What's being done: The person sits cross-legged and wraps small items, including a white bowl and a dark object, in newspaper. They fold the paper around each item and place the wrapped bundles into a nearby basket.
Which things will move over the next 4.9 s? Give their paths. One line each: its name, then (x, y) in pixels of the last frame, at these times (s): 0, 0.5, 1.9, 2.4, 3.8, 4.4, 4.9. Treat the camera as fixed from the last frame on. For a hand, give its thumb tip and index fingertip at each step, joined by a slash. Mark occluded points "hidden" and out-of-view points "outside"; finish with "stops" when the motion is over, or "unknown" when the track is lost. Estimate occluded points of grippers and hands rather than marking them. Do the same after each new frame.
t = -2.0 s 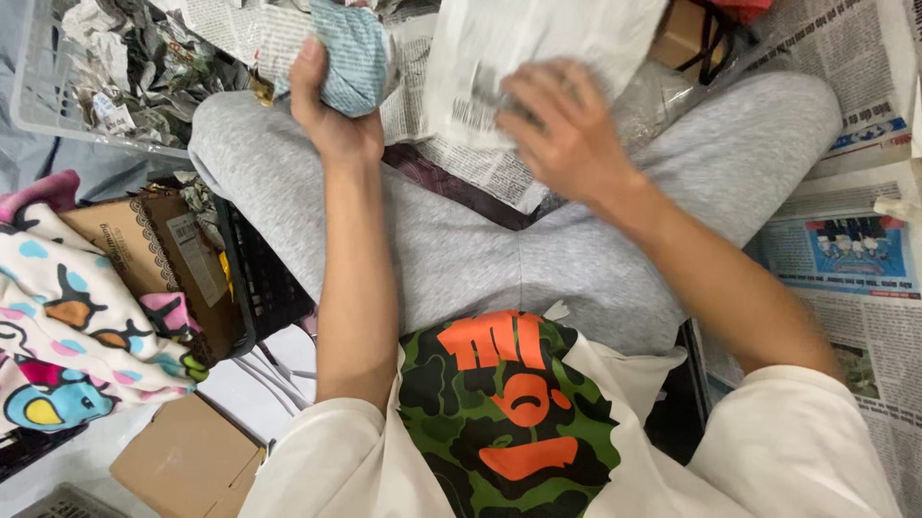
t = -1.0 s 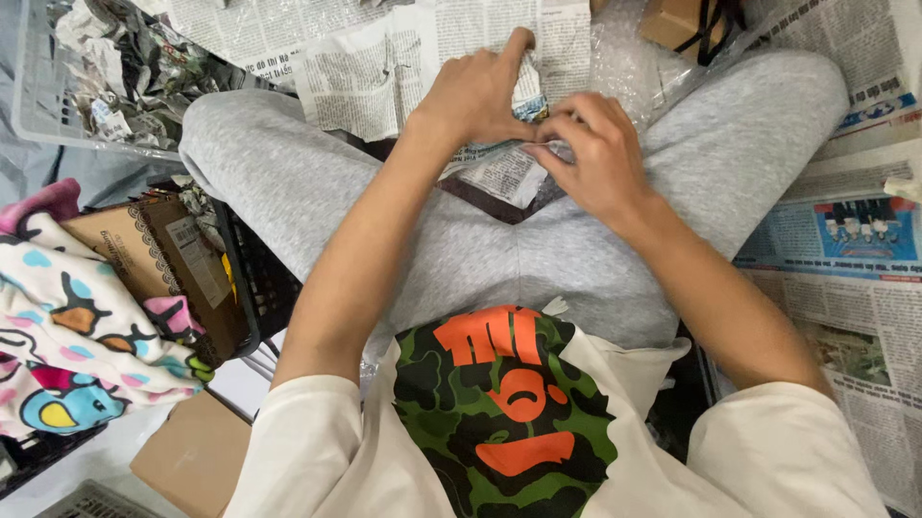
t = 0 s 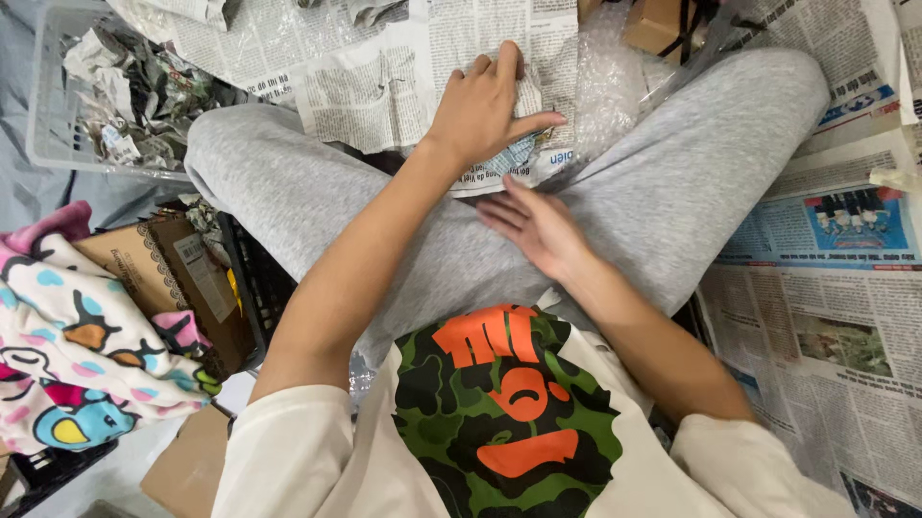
small item wrapped in blue-printed newspaper: (519, 129) (544, 111) (518, 124) (517, 121) (508, 135) (490, 142) (490, 140)
newspaper sheet with dense text and blue lettering: (504, 43) (501, 37) (488, 38) (488, 34) (478, 43) (480, 63) (487, 49)
left hand: (562, 121)/(508, 67) (552, 116)/(513, 79) (501, 141)/(535, 63) (496, 140)/(526, 75) (490, 164)/(510, 80) (451, 132)/(441, 115) (513, 135)/(493, 100)
right hand: (513, 182)/(498, 183) (522, 152)/(501, 154) (523, 119)/(536, 87) (522, 117)/(515, 128) (530, 102)/(527, 102) (537, 99)/(523, 120) (525, 105)/(516, 105)

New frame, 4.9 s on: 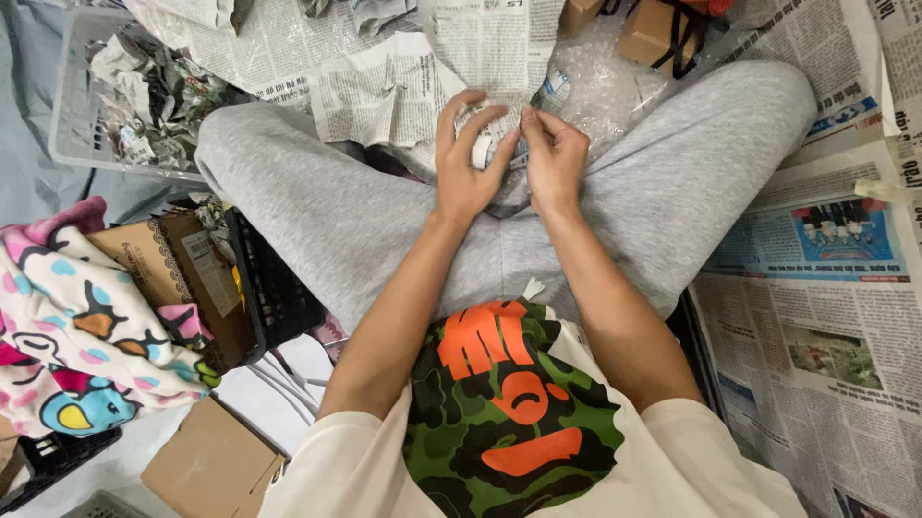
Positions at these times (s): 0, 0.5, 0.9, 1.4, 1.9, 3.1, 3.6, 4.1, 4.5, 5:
small item wrapped in blue-printed newspaper: (493, 144) (501, 142) (504, 136) (504, 135) (508, 139) (503, 117) (501, 115) (487, 129) (500, 142) (503, 149)
newspaper sheet with dense text and blue lettering: (493, 58) (504, 58) (492, 54) (493, 62) (500, 75) (497, 85) (504, 106) (487, 126) (500, 142) (503, 149)
left hand: (514, 139)/(495, 105) (495, 108)/(488, 102) (499, 106)/(494, 93) (505, 110)/(499, 96) (510, 112)/(494, 86) (496, 97)/(476, 75) (495, 93)/(500, 78) (463, 92)/(488, 86) (477, 104)/(504, 99) (518, 172)/(525, 117)
right hand: (528, 112)/(519, 112) (517, 108)/(531, 99) (516, 101)/(517, 81) (518, 101)/(532, 70) (520, 107)/(519, 82) (484, 166)/(516, 62) (504, 96)/(502, 75) (470, 142)/(473, 97) (492, 124)/(500, 106) (486, 128)/(475, 100)

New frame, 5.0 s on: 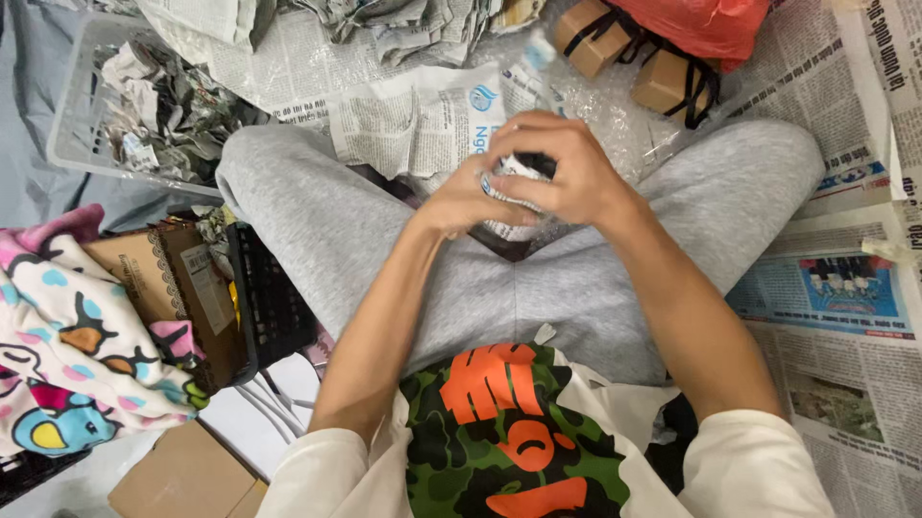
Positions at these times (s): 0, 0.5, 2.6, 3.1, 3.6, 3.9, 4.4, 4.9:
small item wrapped in blue-printed newspaper: (511, 194) (515, 204) outside stops
newspaper sheet with dense text and blue lettering: (511, 194) (515, 207) outside stops
left hand: (526, 222)/(535, 166) (485, 225)/(531, 177) (391, 60)/(359, 13) (388, 83)/(382, 73) (390, 67)/(389, 35) (429, 58)/(424, 36) (408, 17)/(435, 35) (404, 61)/(402, 76)
right hand: (500, 183)/(491, 156) (515, 238)/(483, 142) unknown

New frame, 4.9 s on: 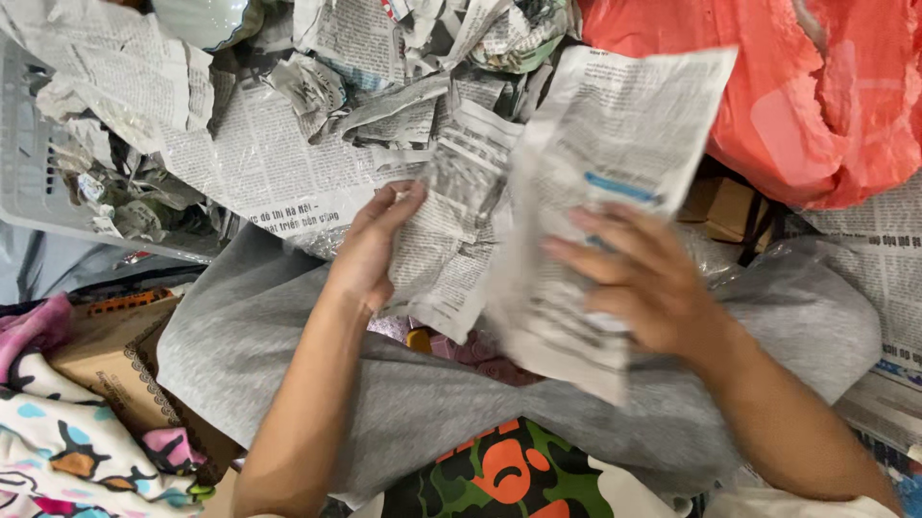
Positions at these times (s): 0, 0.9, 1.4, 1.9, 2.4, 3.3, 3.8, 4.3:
newspaper piece with Asian Cup headline: (455, 209) (447, 156) stops
newspaper piece with blue heading bars: (605, 201) (542, 240) (583, 203) stops
newspaper sheet with red SAIGON masthead: (392, 112) (395, 78) (369, 116) (512, 210) (551, 217) (421, 219) (408, 232) (398, 244)
left hand: (428, 195)/(419, 182) (346, 114)/(354, 79) (349, 132)/(338, 115) (515, 294)/(480, 312) (518, 341)/(493, 274) (343, 190)/(334, 176) (386, 180)/(314, 108) (496, 260)/(464, 167)
right hand: (581, 299)/(598, 294) (554, 326)/(517, 309) (540, 327)/(522, 204) (652, 204)/(572, 148) (609, 222)/(614, 193) (541, 296)/(532, 247) (503, 315)/(491, 268) (504, 308)/(491, 240)

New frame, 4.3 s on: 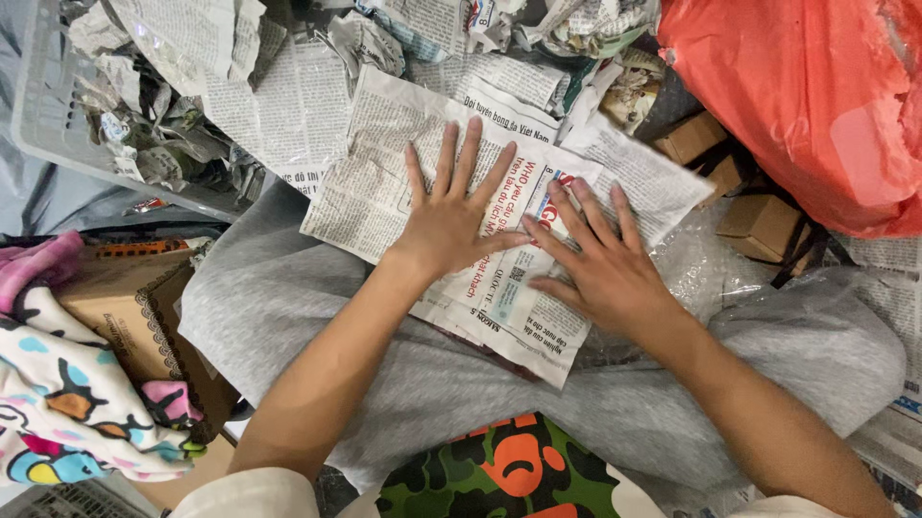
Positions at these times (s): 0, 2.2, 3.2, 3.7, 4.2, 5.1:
newspaper piece with blue heading bars: (634, 180) (634, 180) (595, 266) (595, 252) (595, 239) (540, 261)
newspaper sheet with red SAIGON masthead: (439, 209) (453, 179) (453, 179) (453, 179) (453, 179) (420, 176)
small blue and white ceramic bowl: hidden hidden (530, 208) (531, 220) (528, 223) (529, 235)
left hand: (527, 242)/(509, 145) outside (534, 268)/(550, 230) (537, 275)/(530, 161) (534, 275)/(529, 158) (494, 261)/(518, 222)
right hand: (530, 289)/(527, 220) (533, 287)/(525, 212) (571, 176)/(627, 117) (596, 200)/(613, 139) (610, 207)/(609, 175) (541, 199)/(600, 106)

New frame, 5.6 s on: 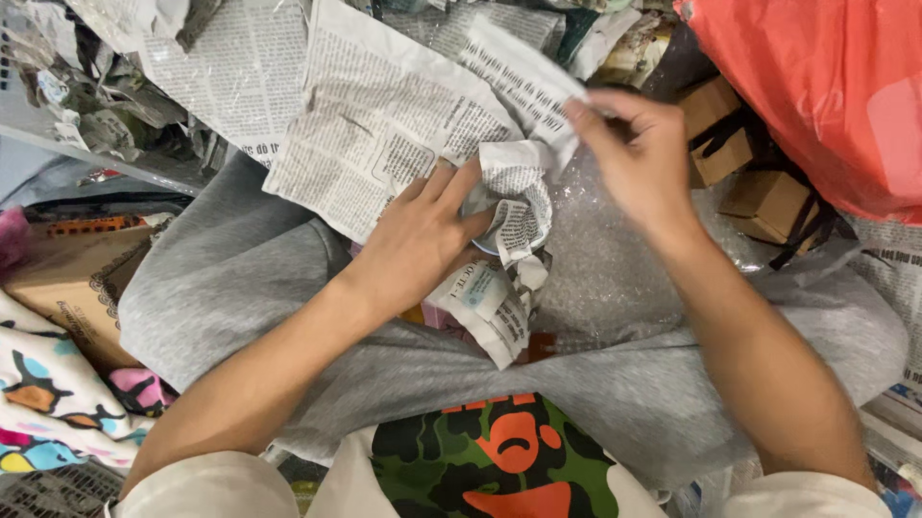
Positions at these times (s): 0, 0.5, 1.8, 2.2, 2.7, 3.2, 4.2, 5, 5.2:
newspaper piece with Asian Cup headline: (521, 86) (473, 171) (668, 164) (626, 211) (573, 283) (565, 432) (513, 425) (527, 447) (511, 464)
newspaper piece with blue heading bars: (516, 245) (517, 261) (599, 229) (533, 230) hidden hidden hidden hidden hidden
newspaper sheet with red SAIGON masthead: (386, 132) (373, 133) (505, 139) (503, 145) (517, 155) (594, 296) (504, 338) (525, 409) (510, 420)
small blue and white ceramic bowl: (511, 216) (504, 226) (582, 175) hidden hidden hidden hidden hidden hidden
left hand: (470, 257)/(491, 216) (481, 252)/(493, 212) (427, 189)/(446, 182) (546, 267)/(543, 236) (526, 223)/(532, 209) (534, 329)/(552, 292) (509, 318)/(512, 274) (505, 307)/(524, 282) (490, 308)/(518, 285)
right hand: (574, 113)/(569, 104) (535, 198)/(530, 205) (614, 175)/(641, 108) (579, 212)/(600, 150) (560, 271)/(582, 143) (580, 309)/(596, 292) (522, 373)/(529, 337) (539, 396)/(514, 393) (503, 448)/(508, 414)

